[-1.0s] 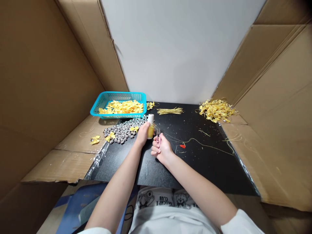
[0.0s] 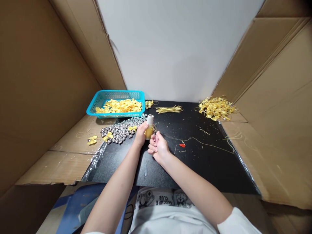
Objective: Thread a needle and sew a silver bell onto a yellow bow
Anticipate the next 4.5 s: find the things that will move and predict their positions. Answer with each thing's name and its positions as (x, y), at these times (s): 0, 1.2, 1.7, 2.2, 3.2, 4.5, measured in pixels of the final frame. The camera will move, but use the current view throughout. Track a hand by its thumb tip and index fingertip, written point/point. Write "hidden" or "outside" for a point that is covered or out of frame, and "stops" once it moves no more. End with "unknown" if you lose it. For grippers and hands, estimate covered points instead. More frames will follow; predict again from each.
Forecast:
yellow thread spool: (150, 127) (150, 127) (149, 127) (151, 126) (160, 128) (162, 127)
pink thread snips: (156, 137) (156, 137) (158, 147) (176, 129) (179, 139) (237, 121)
left hand: (149, 123)/(152, 126) (149, 123)/(152, 127) (149, 123)/(152, 126) (149, 121)/(154, 124) (151, 126)/(161, 126) (167, 131)/(161, 134)
right hand: (158, 130)/(153, 137) (158, 131)/(154, 138) (159, 142)/(154, 148) (163, 135)/(167, 132) (162, 139)/(175, 144) (224, 116)/(228, 125)

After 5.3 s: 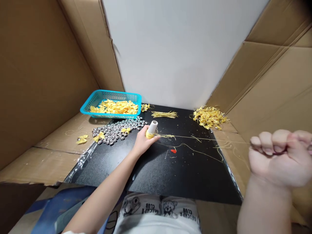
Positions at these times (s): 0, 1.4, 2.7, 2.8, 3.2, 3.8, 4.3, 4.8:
yellow thread spool: (152, 129) (164, 123) stops
pink thread snips: hidden outside hidden hidden (175, 128) (180, 125) (182, 123) (183, 125)
left hand: (160, 135)/(153, 133) (172, 131)/(172, 134) (156, 125)/(156, 128) (156, 126)/(157, 128) (157, 126)/(156, 129) (151, 121)/(150, 126) (150, 124)/(147, 122) (153, 125)/(149, 123)
right hand: (276, 134)/(298, 147) (285, 150)/(290, 167) unknown

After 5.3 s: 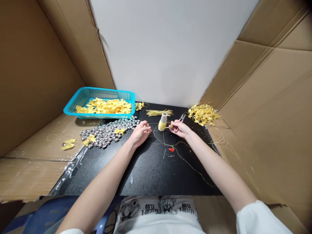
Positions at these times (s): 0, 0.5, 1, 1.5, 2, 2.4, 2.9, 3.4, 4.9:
yellow thread spool: (163, 122) (163, 122) (166, 119) outside outside outside outside (266, 90) (228, 119)
pink thread snips: (181, 120) (180, 118) (176, 107) hidden hidden hidden outside outside (255, 167)
left hand: (152, 128)/(146, 125) (153, 129)/(150, 123) (149, 127)/(145, 124) (165, 131)/(162, 122) outside (262, 99)/(240, 111) (263, 108)/(252, 110) unknown
right hand: (168, 121)/(177, 124) (168, 119)/(178, 123) (166, 113)/(177, 111) unknown

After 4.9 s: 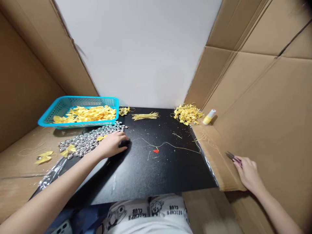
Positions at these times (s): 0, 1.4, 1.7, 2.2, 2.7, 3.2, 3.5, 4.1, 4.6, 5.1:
length of yellow thread: (174, 146) (174, 146) (163, 144) (142, 139) (133, 143) hidden hidden hidden hidden hidden
left hand: (125, 146)/(128, 142) (139, 141)/(140, 139) (192, 129)/(191, 130) (140, 110)/(139, 116) (130, 124)/(128, 127) (146, 152)/(146, 151) (143, 147)/(142, 150) (142, 145)/(141, 148) (148, 153)/(147, 151) (150, 152)/(150, 154)
right hand: (235, 163)/(233, 159) (204, 141)/(205, 145) (197, 128)/(197, 130) (165, 142)/(166, 144) (155, 154)/(157, 152) (158, 148)/(160, 149) (165, 143)/(165, 144) (156, 154)/(158, 152) (156, 152)/(157, 153) (154, 151)/(156, 153)

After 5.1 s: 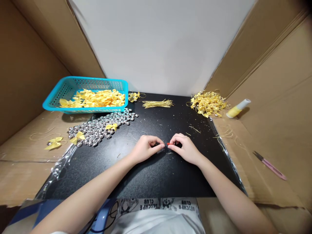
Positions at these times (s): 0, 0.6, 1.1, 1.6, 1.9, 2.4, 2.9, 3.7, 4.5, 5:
red needle threader: (169, 144) (171, 140) (179, 138) (181, 142) (181, 140) (181, 138) (178, 141) (175, 146) stops
sewing needle: hidden hidden hidden (175, 144) (175, 145) (175, 143) (173, 146) (171, 152) stops
left hand: (164, 146)/(163, 147) (157, 139)/(161, 133) (165, 134)/(163, 133) (166, 141)/(166, 140) (166, 141)/(169, 137) (167, 147)/(163, 149) (167, 142)/(166, 150) (169, 143)/(170, 150) stops
right hand: (168, 145)/(171, 148) (169, 142)/(171, 143) (175, 141)/(179, 147) (180, 144)/(182, 151) (180, 142)/(184, 149) (179, 140)/(184, 148) (177, 144)/(182, 151) (175, 148)/(180, 155) stops

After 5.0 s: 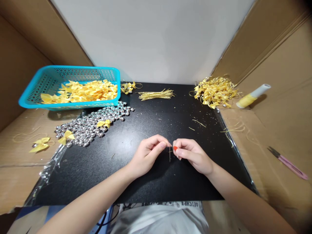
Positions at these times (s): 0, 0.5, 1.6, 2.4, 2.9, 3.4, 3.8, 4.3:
right hand: (175, 150)/(180, 158) (174, 150)/(181, 158) (173, 150)/(179, 158) (172, 150)/(179, 157) (172, 151)/(178, 158) (169, 151)/(177, 158) stops

